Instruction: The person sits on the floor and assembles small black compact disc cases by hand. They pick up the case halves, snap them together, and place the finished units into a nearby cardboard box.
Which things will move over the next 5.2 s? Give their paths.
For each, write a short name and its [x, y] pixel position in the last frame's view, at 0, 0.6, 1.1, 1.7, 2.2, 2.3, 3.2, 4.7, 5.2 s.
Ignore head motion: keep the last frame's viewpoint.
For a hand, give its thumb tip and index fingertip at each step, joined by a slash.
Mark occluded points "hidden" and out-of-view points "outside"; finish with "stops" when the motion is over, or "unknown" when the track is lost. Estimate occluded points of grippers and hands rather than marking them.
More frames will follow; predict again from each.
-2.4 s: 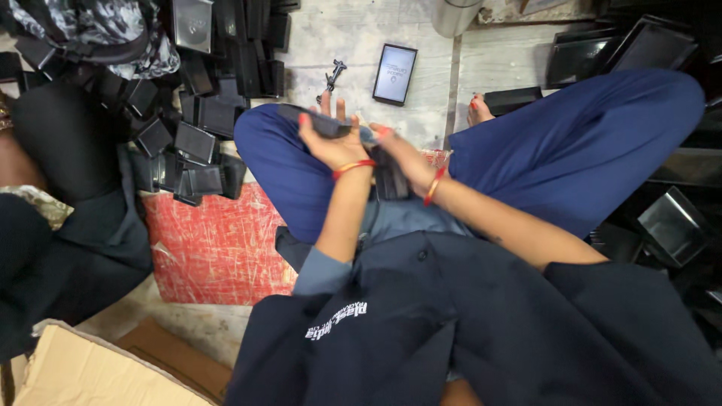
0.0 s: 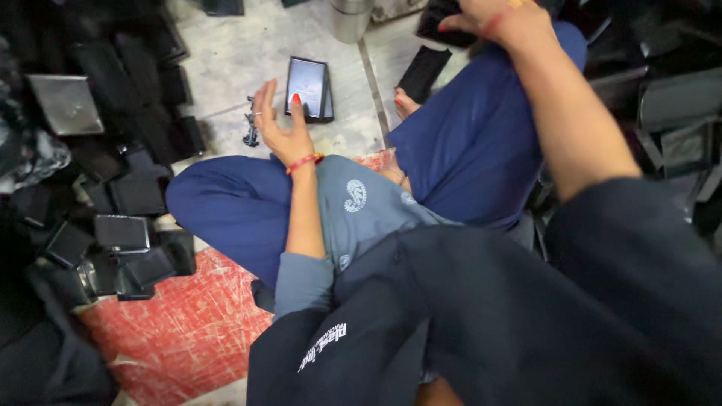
black plastic case: hidden [326, 122] [307, 127] [330, 126] [329, 140] [325, 134] [307, 86] stops
left hand: [299, 102]/[276, 84] [314, 120]/[304, 95] [279, 130]/[286, 112] [331, 131]/[301, 101] [322, 157]/[307, 141] [320, 152]/[300, 136] [290, 105]/[268, 87] [298, 100]/[291, 84] [298, 150]/[282, 131]

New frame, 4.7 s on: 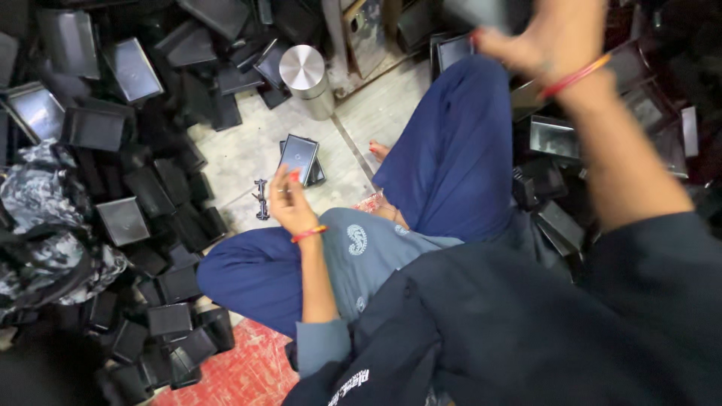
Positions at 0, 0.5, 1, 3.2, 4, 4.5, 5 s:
black plastic case: hidden [314, 205] [317, 188] [292, 156] stops
black plastic case: hidden hidden hidden [410, 55] [308, 194] [304, 214] [310, 203]
left hand: [296, 175]/[289, 164] [304, 215]/[290, 204] [311, 194]/[293, 180] [254, 184]/[253, 176] [297, 216]/[287, 203] [287, 219]/[276, 203] [296, 207]/[286, 190]

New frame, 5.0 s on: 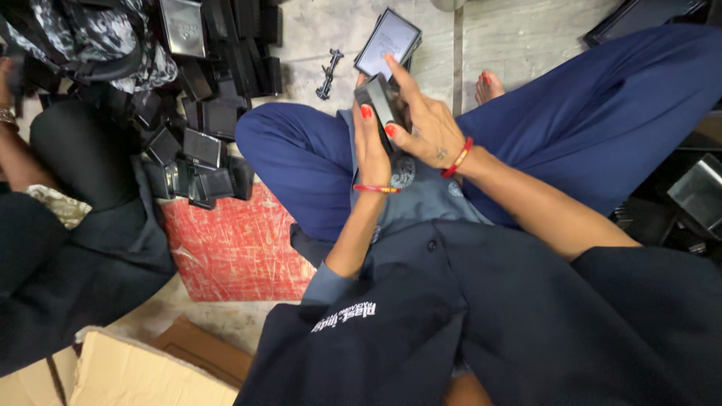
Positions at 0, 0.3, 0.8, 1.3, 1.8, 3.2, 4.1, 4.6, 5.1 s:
black plastic case: [380, 111] [376, 112] [394, 113] [379, 108] [382, 49] [208, 218] hidden hidden hidden
left hand: [365, 107]/[363, 79] [364, 109]/[358, 78] [413, 139]/[382, 92] [365, 114]/[353, 91] [370, 42]/[354, 21] [215, 238]/[216, 226] outside outside [196, 392]/outside
right hand: [391, 132]/[396, 61] [385, 132]/[382, 66] [396, 105]/[396, 67] [387, 99]/[387, 80] [392, 54]/[453, 9] [333, 186]/[302, 125] [376, 66]/[373, 50] [389, 54]/[385, 47] [401, 61]/[395, 44]

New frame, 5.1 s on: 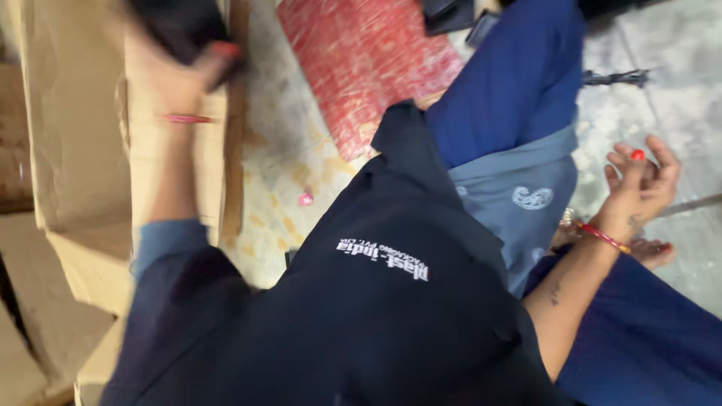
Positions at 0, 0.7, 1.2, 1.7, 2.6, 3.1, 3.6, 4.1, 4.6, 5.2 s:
black plastic case half: hidden hidden hidden hidden hidden hidden hidden [632, 136] [648, 170] [651, 164]
left hand: [219, 68]/[132, 10] [433, 36]/outside [628, 106]/[642, 91] [604, 104]/[625, 108] [609, 119]/[625, 119] [612, 135]/[627, 136] [614, 147]/[630, 149] [614, 136]/[622, 113] [621, 159]/[639, 146] [606, 31]/[613, 13]
right hand: [634, 157]/[652, 143] [579, 163]/[596, 152] [565, 172]/[588, 160] [674, 212]/[684, 207] outside [685, 131]/outside unknown

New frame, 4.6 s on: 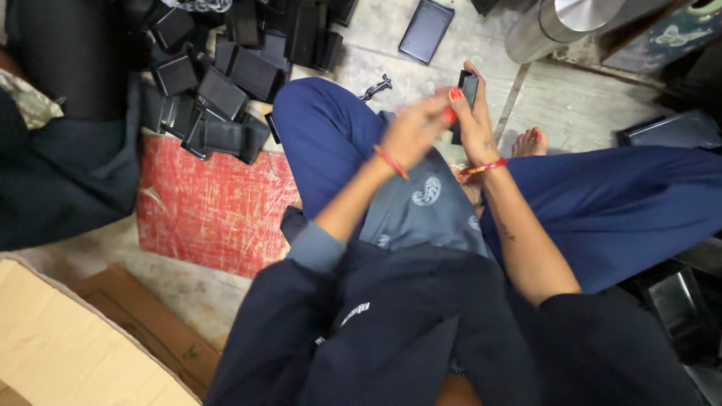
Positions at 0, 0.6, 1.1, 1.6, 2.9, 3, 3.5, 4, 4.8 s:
black plastic case half: [465, 101] [458, 96] [417, 120] [427, 112] [463, 120] stops
black plastic case half: hidden [355, 39] [403, 120] [415, 110] hidden hidden hidden hidden hidden
black plastic case half: [426, 30] [426, 30] [426, 30] [426, 30] [426, 30] [429, 28] [472, 102] [478, 88] [455, 123]
black plastic case half: hidden hidden [374, 36] [374, 36] [374, 36] [374, 36] [374, 36] [386, 27] [446, 125]
left hand: [443, 112]/[445, 91] [345, 54]/[336, 40] [400, 91]/[416, 86] [414, 95]/[416, 66] [448, 63]/[441, 22] [438, 54]/[429, 8] [423, 92]/[435, 59] [378, 53]/[372, 21] [444, 140]/[435, 119]
right hand: [456, 93]/[468, 62] [469, 75]/[460, 58] [432, 107]/[428, 79] [439, 99]/[442, 72] [468, 88]/[479, 70] [456, 91]/[468, 70] [492, 74]/[490, 56] [490, 71]/[481, 49] [458, 85]/[462, 90]

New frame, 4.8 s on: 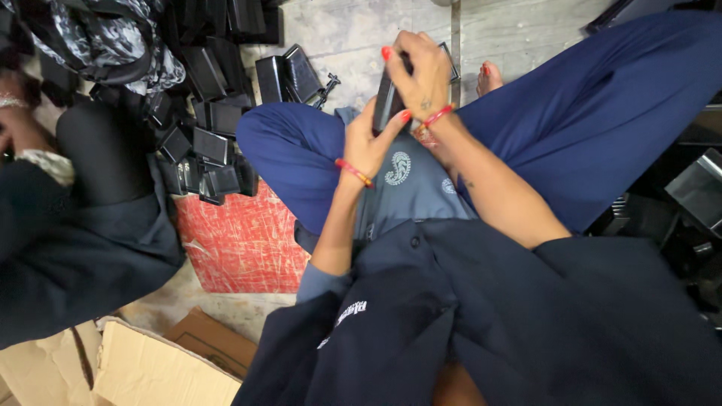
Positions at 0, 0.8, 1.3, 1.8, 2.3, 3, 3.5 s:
black plastic case half: [395, 90] [439, 55] [467, 34] stops
black plastic case half: [271, 79] [267, 75] [370, 51] [329, 59] [342, 45] [380, 60] [385, 65]
black plastic case half: hidden hidden hidden hidden outside [380, 58] [395, 62]
left hand: [397, 111]/[386, 93] [326, 72]/[306, 70] [375, 62]/[366, 34] [339, 41]/[346, 43] [335, 41]/[359, 25] [362, 52]/[387, 38] [382, 58]/[397, 46]
right hand: [383, 54]/[393, 56] [423, 40]/[431, 21] [402, 55]/[402, 31] outside outside [372, 45]/[373, 8] [375, 58]/[374, 23]

